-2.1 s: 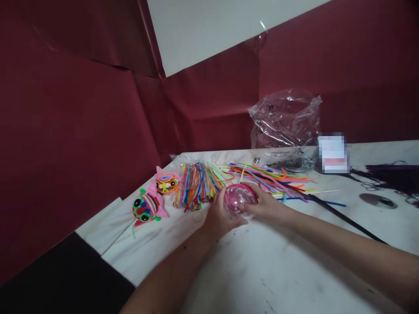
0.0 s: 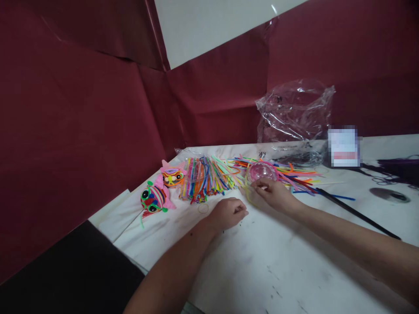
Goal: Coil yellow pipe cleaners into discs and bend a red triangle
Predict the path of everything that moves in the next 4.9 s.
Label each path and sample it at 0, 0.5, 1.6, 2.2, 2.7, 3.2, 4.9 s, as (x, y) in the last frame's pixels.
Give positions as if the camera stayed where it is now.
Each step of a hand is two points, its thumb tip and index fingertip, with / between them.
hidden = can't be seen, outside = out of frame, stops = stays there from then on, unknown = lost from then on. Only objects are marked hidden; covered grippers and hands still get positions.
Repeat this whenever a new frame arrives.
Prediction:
left hand: (247, 213)/(247, 212) (245, 221)/(244, 212) (241, 218)/(239, 210) (237, 210)/(234, 197) (237, 206)/(236, 195) (236, 206)/(236, 197) (249, 200)/(245, 191)
right hand: (256, 188)/(252, 189) (243, 195)/(237, 196) (235, 181)/(235, 179) (238, 184)/(240, 184) (239, 185)/(241, 188) (239, 190)/(241, 194) unknown

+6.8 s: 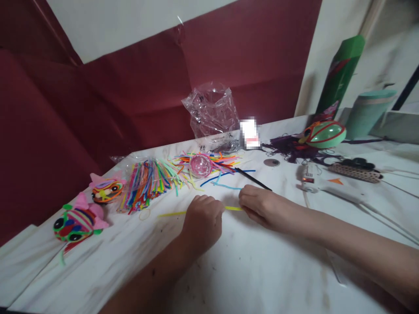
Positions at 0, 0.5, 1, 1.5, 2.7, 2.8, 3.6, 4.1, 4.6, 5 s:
yellow pipe cleaner: (203, 210) (208, 195) (181, 191) (198, 199) (172, 187) (173, 173) (184, 201) (187, 185) (180, 190) (183, 201)
left hand: (219, 209)/(224, 216) (227, 204)/(230, 215) (222, 199)/(222, 209) (228, 204)/(229, 213) (229, 215)/(232, 219) (228, 216)/(231, 222) (230, 210)/(231, 219) (229, 216)/(234, 221) (227, 212)/(228, 213) (230, 210)/(229, 214)
right hand: (245, 208)/(248, 217) (240, 205)/(243, 212) (234, 202)/(234, 202) (237, 200)/(237, 208) (237, 212)/(238, 219) (240, 215)/(241, 224) (237, 206)/(236, 213) (242, 213)/(239, 219) (233, 210)/(231, 211) (231, 208)/(233, 212)

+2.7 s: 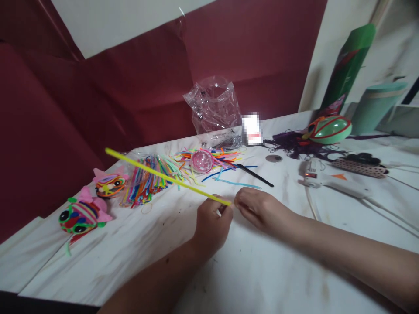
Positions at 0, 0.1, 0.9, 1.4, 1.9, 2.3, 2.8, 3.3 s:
yellow pipe cleaner: (174, 181) (175, 166) (185, 193) (188, 179) (182, 183) (184, 194) (160, 196) (172, 197)
right hand: (238, 205)/(239, 212) (240, 208)/(242, 217) (238, 199)/(236, 206) (243, 206)/(240, 213) (234, 203)/(232, 204) (232, 201)/(233, 204) (242, 206)/(238, 212) (233, 201)/(233, 203)

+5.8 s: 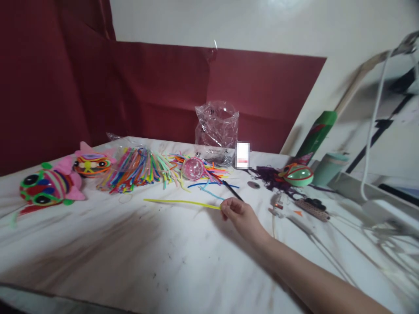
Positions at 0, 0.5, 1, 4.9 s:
yellow pipe cleaner: (185, 202) (186, 205) (203, 183) (191, 197)
right hand: (222, 206)/(224, 212) (220, 206)/(223, 214) (235, 193)/(234, 199) unknown

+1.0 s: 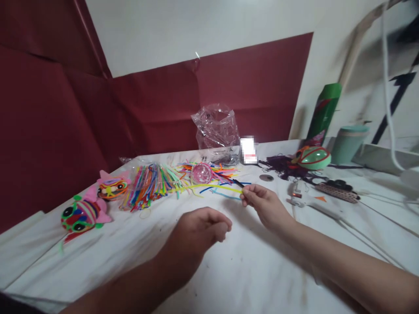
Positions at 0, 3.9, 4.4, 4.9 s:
yellow pipe cleaner: (211, 186) (204, 201) stops

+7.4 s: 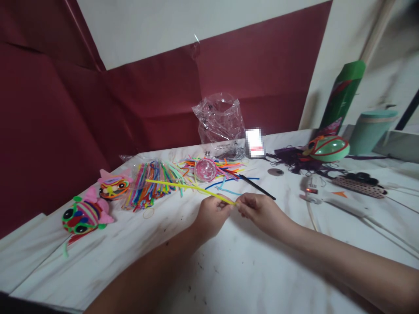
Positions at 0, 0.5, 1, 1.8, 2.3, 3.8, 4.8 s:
yellow pipe cleaner: (192, 188) (196, 191) (190, 193) (198, 182) (182, 189) (174, 193) (176, 196)
left hand: (232, 207)/(236, 207) (228, 200)/(227, 205) (232, 205)/(234, 209) stops
right hand: (239, 204)/(240, 211) (233, 202)/(234, 205) (238, 204)/(239, 210) (242, 212)/(240, 217) (237, 205)/(239, 211) stops

